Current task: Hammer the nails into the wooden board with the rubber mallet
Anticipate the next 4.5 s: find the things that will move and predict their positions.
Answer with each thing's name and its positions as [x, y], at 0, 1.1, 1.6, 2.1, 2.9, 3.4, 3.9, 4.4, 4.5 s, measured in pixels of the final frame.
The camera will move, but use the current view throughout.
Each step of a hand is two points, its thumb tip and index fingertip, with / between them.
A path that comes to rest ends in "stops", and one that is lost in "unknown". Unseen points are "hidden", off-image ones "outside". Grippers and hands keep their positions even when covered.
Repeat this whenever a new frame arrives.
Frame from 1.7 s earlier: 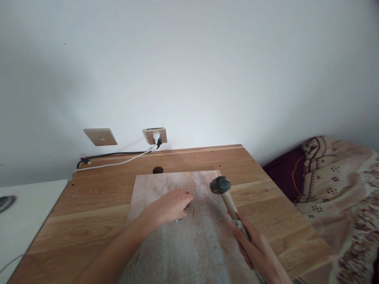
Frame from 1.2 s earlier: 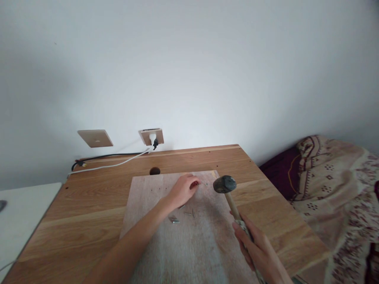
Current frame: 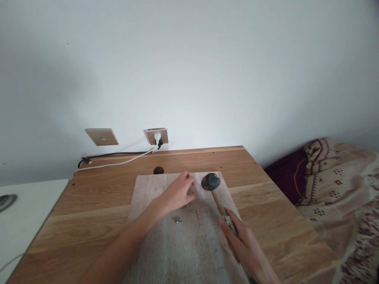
rubber mallet: [223, 213] [223, 213] hidden hidden [214, 212] [207, 212] [214, 212] [220, 212] [219, 212]
left hand: [191, 194]/[196, 188] [191, 187]/[197, 188] [188, 199]/[192, 194] [184, 196]/[190, 199] [182, 187]/[187, 188] [181, 188]/[187, 178] [199, 221]/[202, 235] [179, 191]/[185, 192] [176, 186]/[180, 187]

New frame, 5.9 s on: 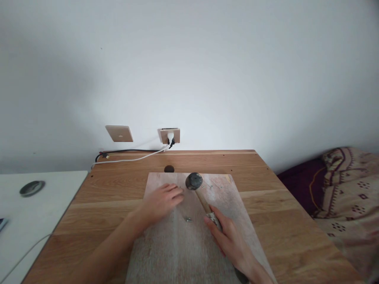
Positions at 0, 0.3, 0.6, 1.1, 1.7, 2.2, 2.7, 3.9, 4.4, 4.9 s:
left hand: [176, 200]/[182, 203] [178, 198]/[183, 199] [179, 185]/[183, 186] [178, 187]/[182, 175] [186, 223]/[191, 224] [171, 184]/[176, 185] [172, 186]/[176, 187] [209, 252]/[212, 266] [166, 187]/[170, 187] [166, 188]/[170, 187]
right hand: [205, 217]/[202, 211] [208, 217]/[204, 215] [208, 216]/[204, 213] [200, 215]/[198, 208] [203, 217]/[201, 211] [203, 215]/[200, 211] [198, 213]/[195, 207] [211, 218]/[209, 212] [211, 223]/[209, 217] [195, 215]/[193, 209]

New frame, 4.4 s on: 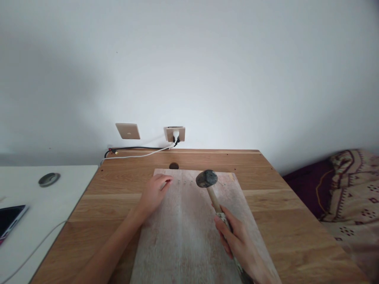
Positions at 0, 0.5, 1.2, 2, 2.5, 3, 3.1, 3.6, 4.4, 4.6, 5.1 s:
rubber mallet: [218, 209] [203, 205] [193, 207] [216, 223] [200, 216] stops
pale wooden board: [198, 223] [198, 223] [198, 223] [198, 223] [223, 218] [255, 209] [252, 208] [196, 214] [182, 212] stops
left hand: [171, 182]/[175, 183] [170, 183]/[174, 183] [168, 185]/[172, 173] [154, 214]/[160, 205] [180, 241]/[188, 218] [237, 256]/[236, 230] [232, 253]/[231, 229] [144, 245]/[159, 237] [157, 178]/[163, 179] [155, 168]/[159, 171] [165, 179]/[165, 182]
right hand: [214, 216]/[212, 212] [199, 209]/[196, 204] [191, 214]/[190, 205] [213, 231]/[208, 224] [267, 236]/[258, 220] [313, 235]/[309, 219] [313, 237]/[304, 220] [266, 243]/[255, 230] [203, 175]/[207, 178] [216, 159]/[212, 170] [196, 174]/[200, 178]

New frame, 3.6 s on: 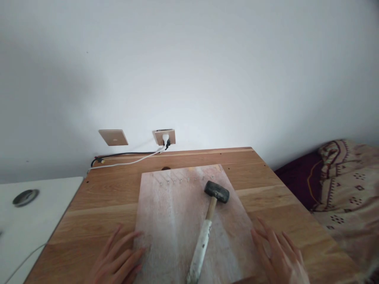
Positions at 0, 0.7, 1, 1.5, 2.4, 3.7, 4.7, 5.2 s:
pale wooden board: [192, 219] [177, 219] [177, 219] [177, 219] [177, 219] [177, 219] [136, 220] [131, 223]
left hand: [134, 264]/[150, 253] [148, 185]/[155, 186] [144, 176]/[150, 178] [157, 186]/[157, 189] [162, 187]/[162, 190] [145, 230]/[151, 212] [85, 272]/[95, 245] [66, 276]/[78, 249]
right hand: [263, 244]/[251, 232] [196, 179]/[200, 182] [207, 161]/[205, 173] [189, 177]/[194, 182] [187, 165]/[186, 178] [169, 192]/[167, 192] [200, 216]/[192, 202] [182, 225]/[177, 214]

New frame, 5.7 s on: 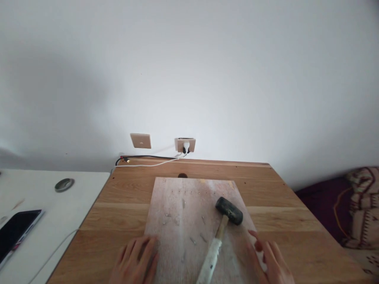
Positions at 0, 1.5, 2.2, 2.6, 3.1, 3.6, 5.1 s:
rubber mallet: [219, 235] [254, 239] [253, 240] [253, 239] [256, 227] [247, 225] [247, 227]
right hand: [247, 247]/[243, 234] [253, 247]/[251, 231] [252, 247]/[250, 232] [251, 245]/[249, 234] [252, 233]/[247, 223] [247, 231]/[242, 221] [244, 235]/[241, 223]

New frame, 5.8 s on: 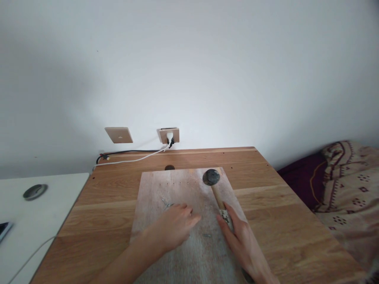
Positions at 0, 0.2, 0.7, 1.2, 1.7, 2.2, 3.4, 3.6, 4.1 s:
rubber mallet: [222, 208] [223, 207] [224, 211] [216, 205] [218, 206] [218, 210] [208, 206] [207, 207] [209, 209]
left hand: [185, 228]/[193, 228] [188, 210]/[194, 212] [194, 181]/[198, 183] [192, 183]/[196, 172] [212, 241]/[217, 243] [184, 183]/[188, 184] [183, 184]/[191, 171] [176, 188]/[184, 181] [154, 209]/[159, 212]
right hand: [220, 216]/[217, 205] [221, 215]/[220, 204] [223, 220]/[221, 207] [215, 211]/[212, 202] [217, 214]/[215, 202] [217, 217]/[215, 207] [207, 215]/[203, 202] [207, 216]/[204, 203] [209, 217]/[206, 206]

